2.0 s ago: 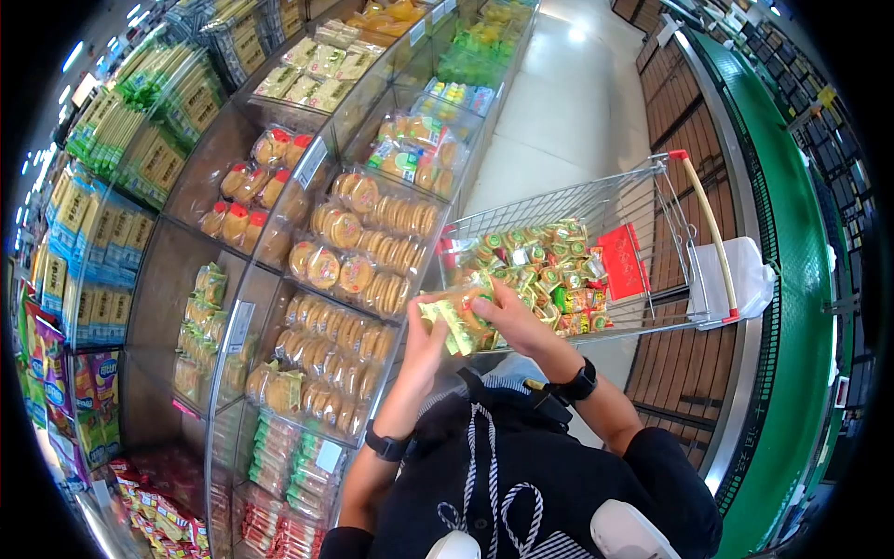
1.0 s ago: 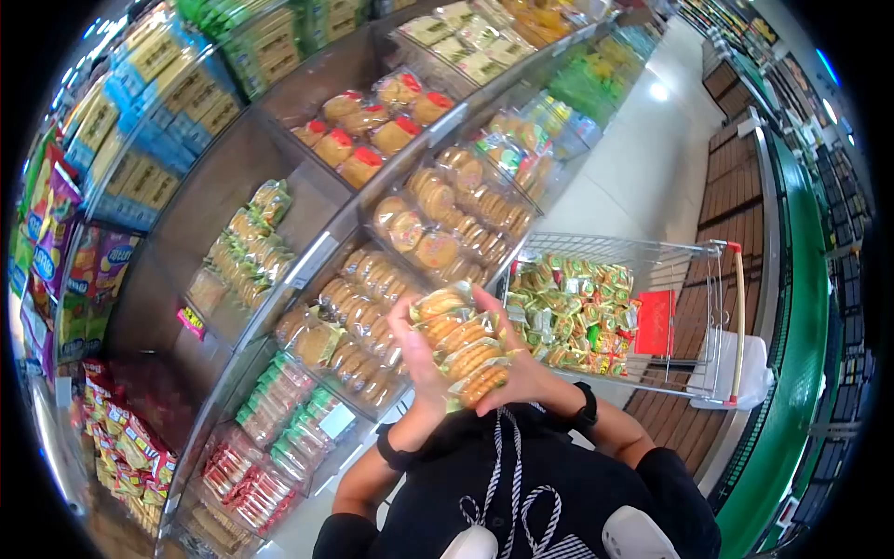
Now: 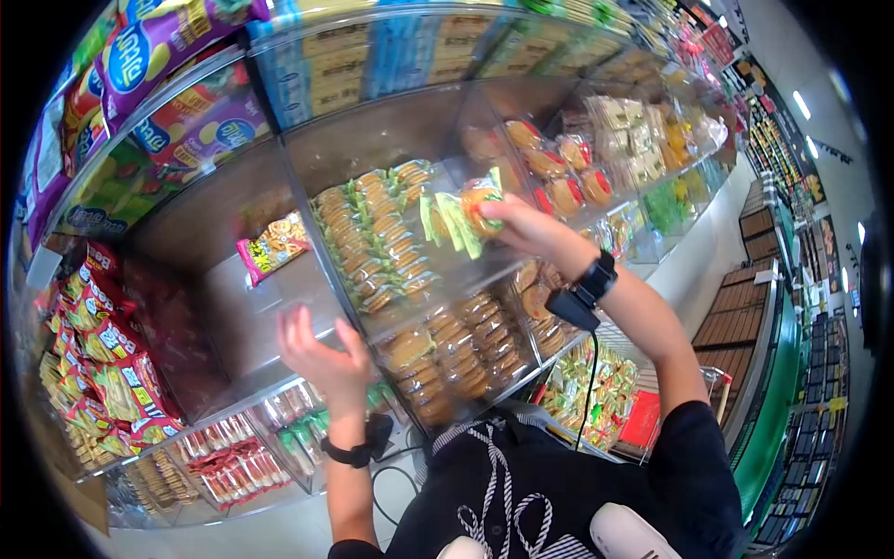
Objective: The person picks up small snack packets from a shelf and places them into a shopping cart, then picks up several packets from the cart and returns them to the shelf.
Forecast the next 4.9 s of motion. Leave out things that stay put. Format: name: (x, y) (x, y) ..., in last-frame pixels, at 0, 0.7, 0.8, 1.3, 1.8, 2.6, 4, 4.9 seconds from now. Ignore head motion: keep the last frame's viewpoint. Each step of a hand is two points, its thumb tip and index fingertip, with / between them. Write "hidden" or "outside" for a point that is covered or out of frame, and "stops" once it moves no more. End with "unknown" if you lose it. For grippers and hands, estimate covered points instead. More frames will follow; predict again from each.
bunch of green-edged round biscuit packets: (465, 214) (425, 205) (427, 208) (439, 218) (441, 220) (430, 224) (431, 221) (460, 236)
left hand: (335, 322)/(301, 306) (335, 314)/(301, 307) (334, 316)/(300, 307) (336, 318)/(307, 305) (333, 317)/(316, 305) (335, 319)/(327, 310) (335, 317)/(327, 309) (325, 308)/(308, 303)
right hand: (481, 206)/(460, 192) (435, 228)/(428, 177) (440, 235)/(434, 181) (456, 245)/(445, 190) (453, 246)/(459, 241) (426, 219)/(429, 212) (436, 209)/(442, 213) (621, 380)/(617, 384)

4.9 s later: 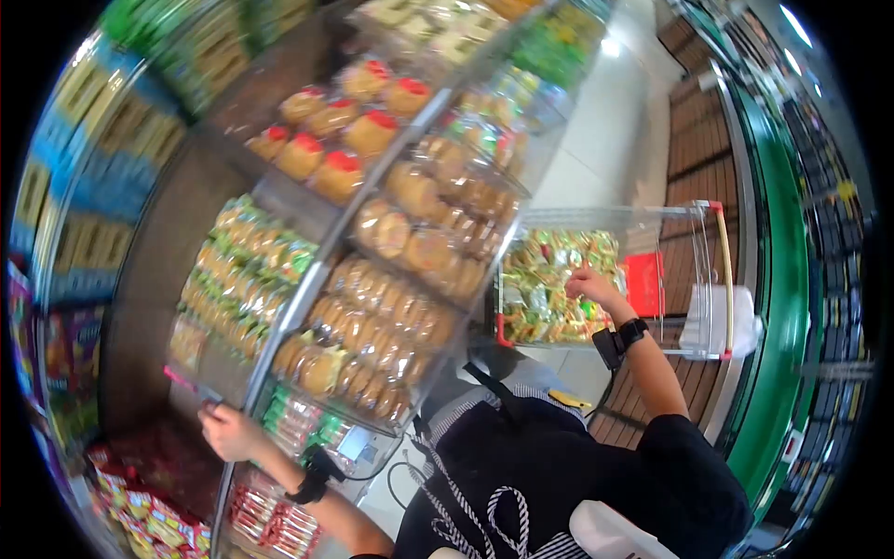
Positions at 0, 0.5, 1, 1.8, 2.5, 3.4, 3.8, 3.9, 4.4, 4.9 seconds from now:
bunch of green-edged round biscuit packets: hidden hidden hidden (533, 302) (532, 310) (582, 294) (627, 311) (647, 320) (660, 334) (661, 328)
left hand: (208, 406)/(201, 405) (197, 404)/(192, 407) (206, 413)/(193, 412) (517, 299)/(502, 309) (515, 306)/(517, 319) (589, 321)/(577, 302) (630, 338)/(628, 305) (649, 355)/(655, 321) (657, 373)/(664, 327) (641, 363)/(639, 314)
right hand: (567, 284)/(567, 289) (604, 345)/(603, 350) (589, 314)/(589, 309) (536, 283)/(545, 263) (532, 316)/(532, 295) (602, 282)/(585, 275) (652, 283)/(642, 276) (665, 298)/(649, 285) (670, 333)/(661, 311) (683, 312)/(675, 302)

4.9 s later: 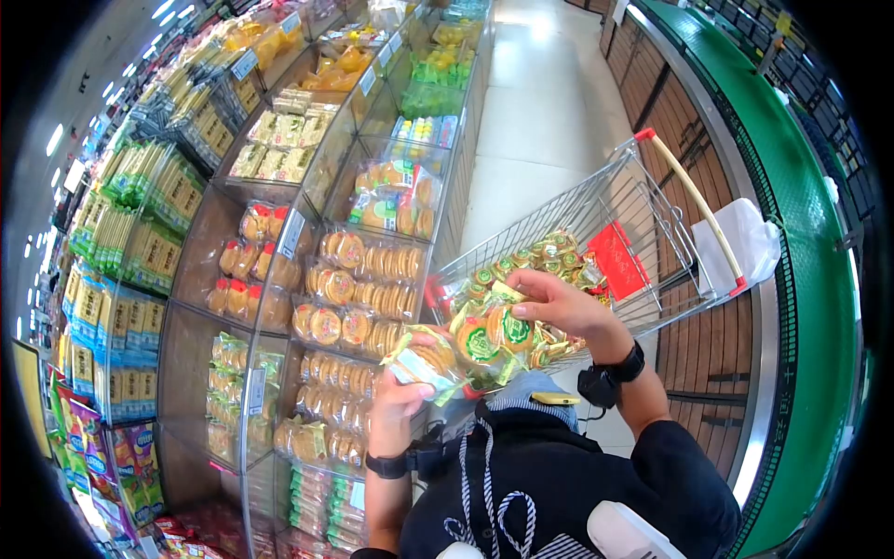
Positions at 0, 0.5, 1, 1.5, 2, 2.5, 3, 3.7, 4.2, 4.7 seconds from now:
bunch of green-edged round biscuit packets: (464, 345) (442, 355) (431, 354) (428, 333) (426, 332) (423, 340) (428, 341) (431, 354) (439, 329) (437, 326)
left hand: (428, 391)/(430, 339) (417, 407)/(429, 360) (408, 400)/(415, 352) (366, 370)/(376, 328) (371, 365)/(385, 323) (393, 374)/(386, 327) (395, 372)/(399, 331) (414, 373)/(424, 337) (394, 342)/(397, 310) (405, 349)/(400, 321)
right hand: (513, 310)/(503, 302) (473, 313)/(452, 305) (460, 339)/(428, 291) (507, 327)/(482, 289) (492, 323)/(467, 300) (478, 306)/(460, 307) (470, 340)/(463, 305) (468, 365)/(451, 327) (481, 304)/(470, 302) (480, 290)/(473, 285)

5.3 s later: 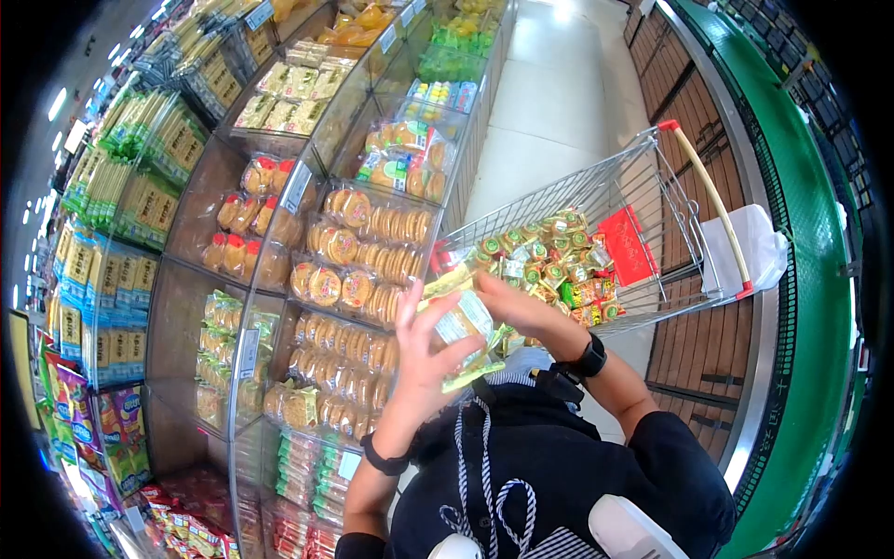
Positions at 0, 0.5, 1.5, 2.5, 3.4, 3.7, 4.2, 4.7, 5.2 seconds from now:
bunch of green-edged round biscuit packets: (460, 327) (425, 305) (453, 323) (446, 308) (454, 289) (449, 298) (450, 294) (446, 293) (444, 301)
left hand: (479, 356)/(474, 339) (429, 341)/(396, 301) (433, 339)/(425, 307) (418, 337)/(422, 330) (443, 320)/(423, 288) (449, 320)/(442, 290) (411, 316)/(434, 295) (411, 305)/(428, 287) (411, 319)/(418, 285)
right hand: (457, 294)/(458, 285) (461, 284)/(474, 266) (465, 314)/(452, 298) (467, 301)/(465, 268) (470, 288)/(485, 246) (470, 291)/(487, 246) (487, 267)/(481, 264) (481, 275)/(495, 248) (481, 278)/(482, 259)

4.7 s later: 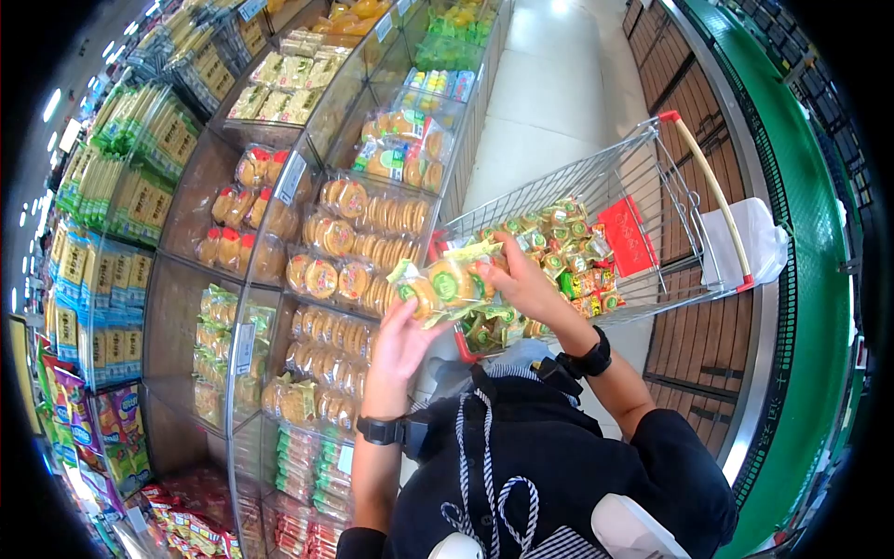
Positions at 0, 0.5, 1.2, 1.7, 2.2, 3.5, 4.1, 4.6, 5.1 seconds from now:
bunch of green-edged round biscuit packets: (446, 285) (443, 293) (488, 353) (487, 384) (468, 398) (415, 417) (372, 428) (372, 419) (359, 424)
left hand: (410, 298)/(426, 278) (410, 312)/(416, 277) (478, 357)/(496, 329) (472, 394)/(484, 369) (464, 424)/(462, 396) (432, 433)/(403, 389) (377, 436)/(349, 409) (383, 434)/(359, 405) (349, 441)/(336, 408)
right hand: (481, 266)/(495, 239) (481, 269)/(481, 250) (467, 334)/(455, 343) (473, 343)/(469, 366) (479, 404)/(480, 403) (434, 438)/(435, 423) (373, 453)/(360, 433) (381, 433)/(366, 427) (380, 432)/(353, 423)

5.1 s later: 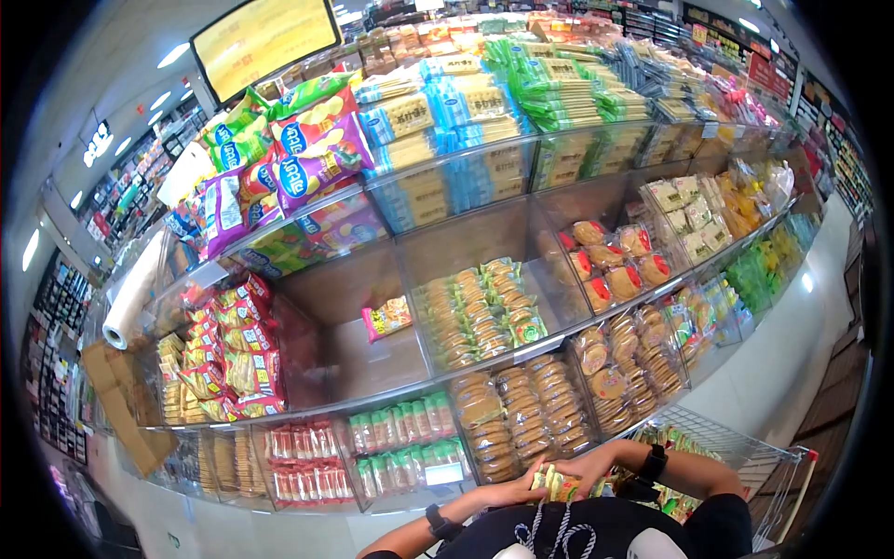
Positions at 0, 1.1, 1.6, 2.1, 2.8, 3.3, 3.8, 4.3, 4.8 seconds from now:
bunch of green-edged round biscuit packets: (557, 484) (555, 480) (567, 450) (539, 392) (519, 404) (577, 364) (596, 307) (633, 373) (654, 374)
left hand: (547, 489)/(543, 455) (491, 442)/(485, 419) (490, 432)/(486, 416) (524, 408)/(469, 368) (497, 410)/(504, 391) (474, 385)/(461, 366) (484, 353)/(484, 343) (517, 324)/(519, 325) (530, 332)/(540, 337)
right hand: (578, 504)/(541, 476) (578, 492)/(540, 471) (601, 449)/(569, 441) (569, 436)/(552, 366) (533, 435)/(518, 371) (608, 373)/(574, 348) (633, 307)/(600, 290) (673, 378)/(653, 370) (681, 391)/(655, 366)

